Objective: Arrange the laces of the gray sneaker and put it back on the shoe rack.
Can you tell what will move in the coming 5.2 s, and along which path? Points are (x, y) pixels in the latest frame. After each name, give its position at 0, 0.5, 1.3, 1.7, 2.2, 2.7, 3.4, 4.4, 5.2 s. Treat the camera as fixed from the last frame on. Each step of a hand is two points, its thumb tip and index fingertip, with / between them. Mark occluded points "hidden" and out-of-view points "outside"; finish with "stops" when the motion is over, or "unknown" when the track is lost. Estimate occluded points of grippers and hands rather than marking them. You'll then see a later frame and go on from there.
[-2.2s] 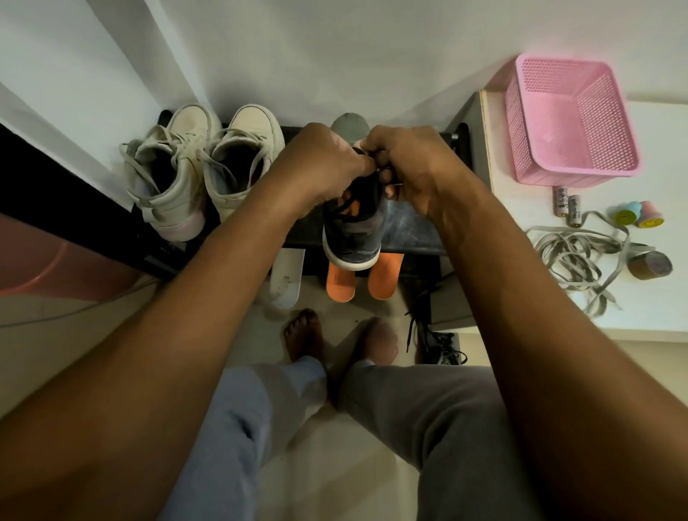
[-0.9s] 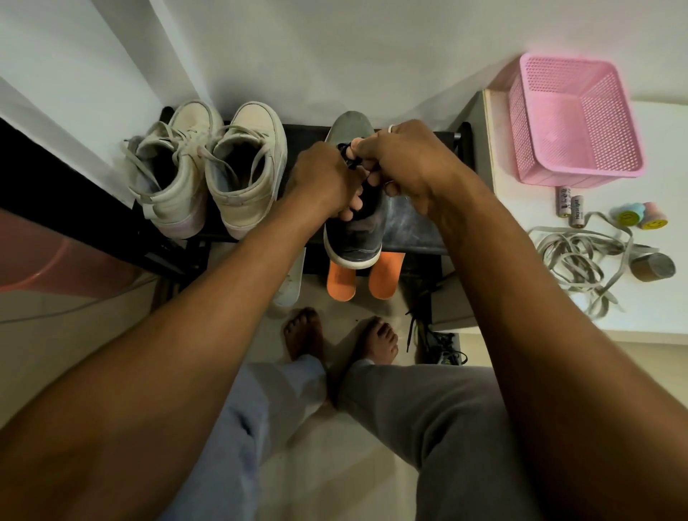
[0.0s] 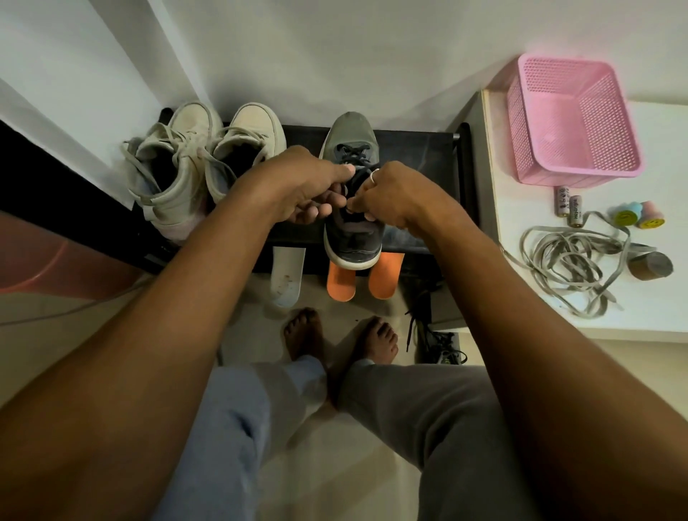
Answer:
gray sneaker with black laces: (351, 191) (352, 191) (352, 190) (352, 191) (353, 190) (330, 181) (332, 193) (325, 187) (325, 187)
gray sneaker with black laces: (439, 347) (439, 347) (439, 347) (439, 347) (439, 347) (439, 347) (439, 347) hidden (445, 369)
left hand: (350, 168)/(342, 191) (360, 199)/(342, 211) (360, 203)/(325, 191) (357, 199)/(320, 171) (353, 213)/(329, 183) (308, 183)/(303, 170) (336, 162)/(313, 143) (441, 341)/(435, 341) (450, 375)/(434, 358)
right hand: (352, 202)/(358, 206) (359, 198)/(376, 200) (370, 173)/(391, 183) (368, 187)/(386, 190) (357, 205)/(384, 194) (345, 195)/(360, 179) (338, 183)/(358, 171) (461, 337)/(455, 338) (448, 372)/(464, 366)

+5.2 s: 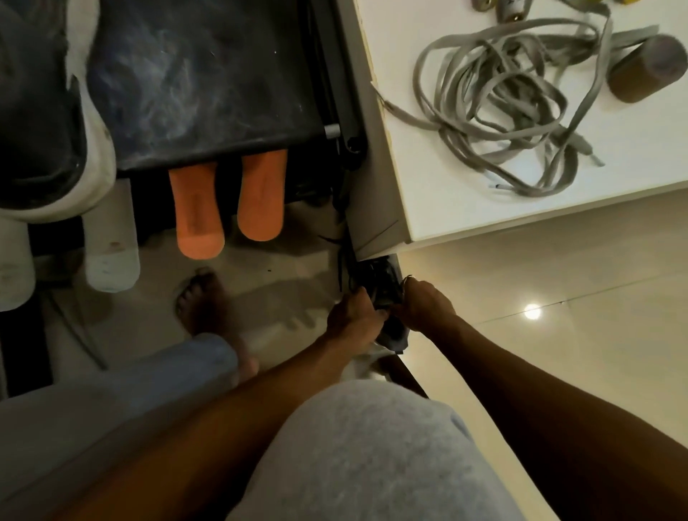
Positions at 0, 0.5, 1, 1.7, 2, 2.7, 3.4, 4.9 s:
gray sneaker with black laces: (381, 304) (376, 308) (317, 316) (285, 378) hidden (98, 101) (135, 94) (165, 96)
left hand: (389, 310)/(369, 293) (359, 291)/(350, 291) (305, 255)/(290, 277) (171, 124)/(163, 269) unknown
right hand: (385, 306)/(406, 293) (388, 289)/(396, 289) (347, 295)/(354, 319) (323, 183)/(360, 283) unknown

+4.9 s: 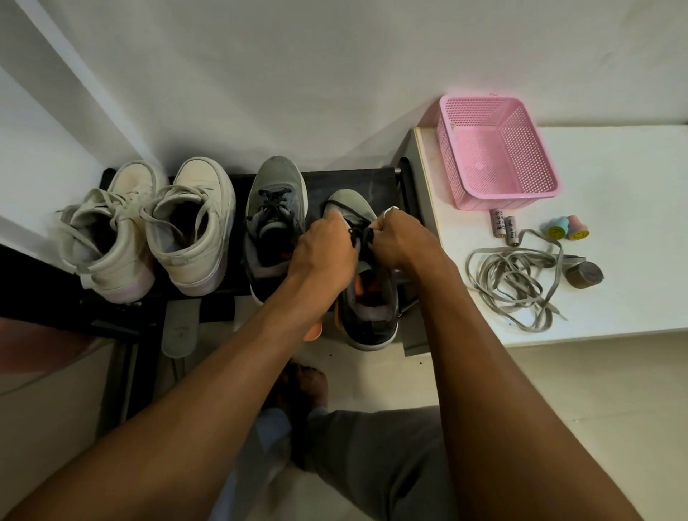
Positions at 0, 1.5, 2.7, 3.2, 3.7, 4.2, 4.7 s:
gray sneaker with black laces: (363, 270) (364, 269) (362, 269) (361, 249) (359, 255) stops
left hand: (354, 232)/(340, 225) (343, 224)/(349, 211) (365, 254)/(338, 257) (329, 235)/(321, 231) (340, 230)/(333, 220) (340, 228)/(351, 210) (344, 239)/(341, 210)
right hand: (372, 237)/(371, 242) (375, 229)/(364, 220) (368, 268)/(383, 261) (401, 243)/(399, 236) (385, 247)/(366, 244) (363, 227)/(363, 221) (348, 198)/(356, 205)

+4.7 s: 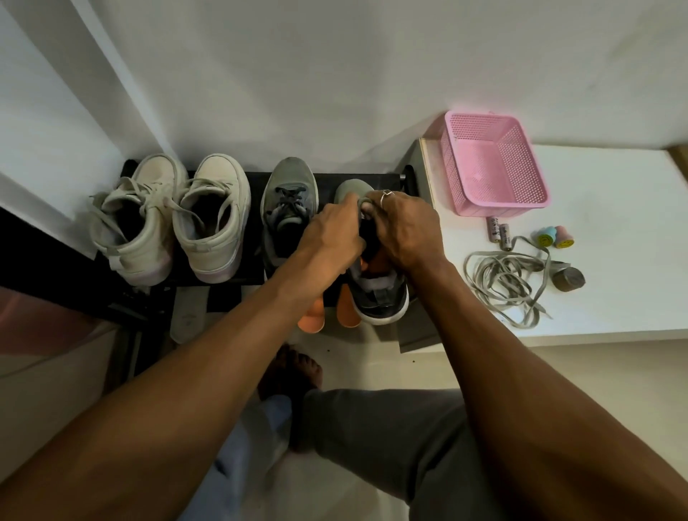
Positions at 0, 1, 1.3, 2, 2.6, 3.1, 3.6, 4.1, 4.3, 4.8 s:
gray sneaker with black laces: (369, 252) (370, 239) (363, 232) (361, 251) (371, 246) (364, 239) (363, 242) (361, 242) (362, 244) (366, 246)
left hand: (356, 236)/(354, 210) (350, 211)/(350, 203) (353, 201)/(344, 195) (360, 194)/(342, 203) (360, 195)/(342, 211) (371, 196)/(351, 202) (363, 195)/(344, 205) (352, 221)/(331, 220) (343, 219)/(323, 220) (363, 190)/(354, 212)
right hand: (364, 198)/(368, 205) (372, 231)/(377, 215) (367, 220)/(384, 219) (368, 198)/(390, 214) (369, 212)/(386, 218) (382, 195)/(390, 198) (374, 205)/(380, 209) (373, 220)/(393, 241) (381, 218)/(399, 231) (377, 189)/(374, 216)

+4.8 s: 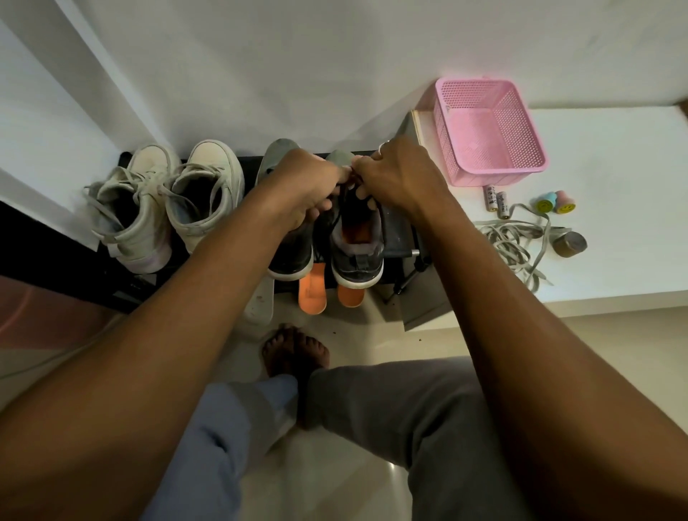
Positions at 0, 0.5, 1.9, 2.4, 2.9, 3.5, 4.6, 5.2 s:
left hand: (349, 163)/(342, 186) (363, 147)/(341, 171) (363, 150)/(352, 167) (372, 188)/(367, 192) (359, 224)/(353, 234) (350, 203)/(331, 214) (358, 206)/(358, 204) (359, 221)/(325, 189)
right hand: (362, 160)/(361, 188) (364, 171)/(374, 177) (370, 173)/(363, 176) (361, 167)/(366, 187) (365, 209)/(366, 219) (369, 205)/(383, 204) (360, 206)/(375, 208) (363, 218)/(375, 223)

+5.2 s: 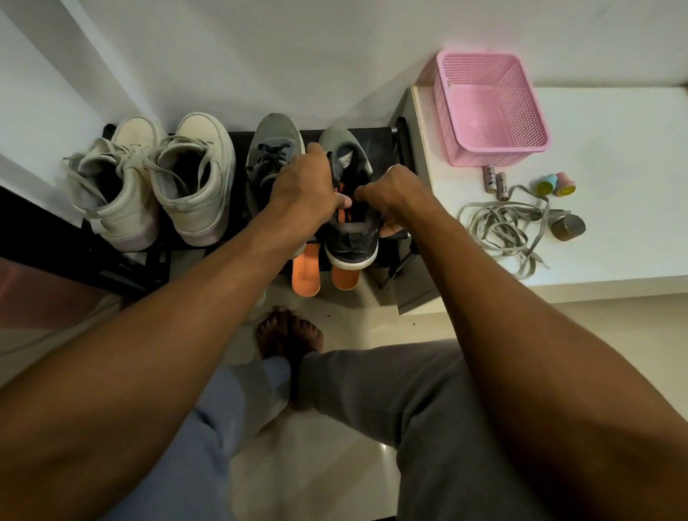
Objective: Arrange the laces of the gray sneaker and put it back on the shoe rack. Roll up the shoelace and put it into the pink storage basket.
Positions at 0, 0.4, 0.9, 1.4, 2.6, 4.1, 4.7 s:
gray sneaker with black laces: (349, 198) (353, 182) (352, 181) (351, 180) (365, 196) stops
flat gray shoelace: (504, 230) (504, 230) (504, 230) (504, 230) (501, 236) outside hidden
left hand: (354, 199)/(318, 165) (347, 171)/(328, 164) (354, 175)/(332, 166) (349, 186)/(331, 180) (478, 225)/(477, 220) outside unknown
right hand: (358, 196)/(370, 203) (376, 181)/(381, 179) (372, 178)/(378, 178) (359, 180)/(375, 179) (539, 237)/(541, 225) outside unknown

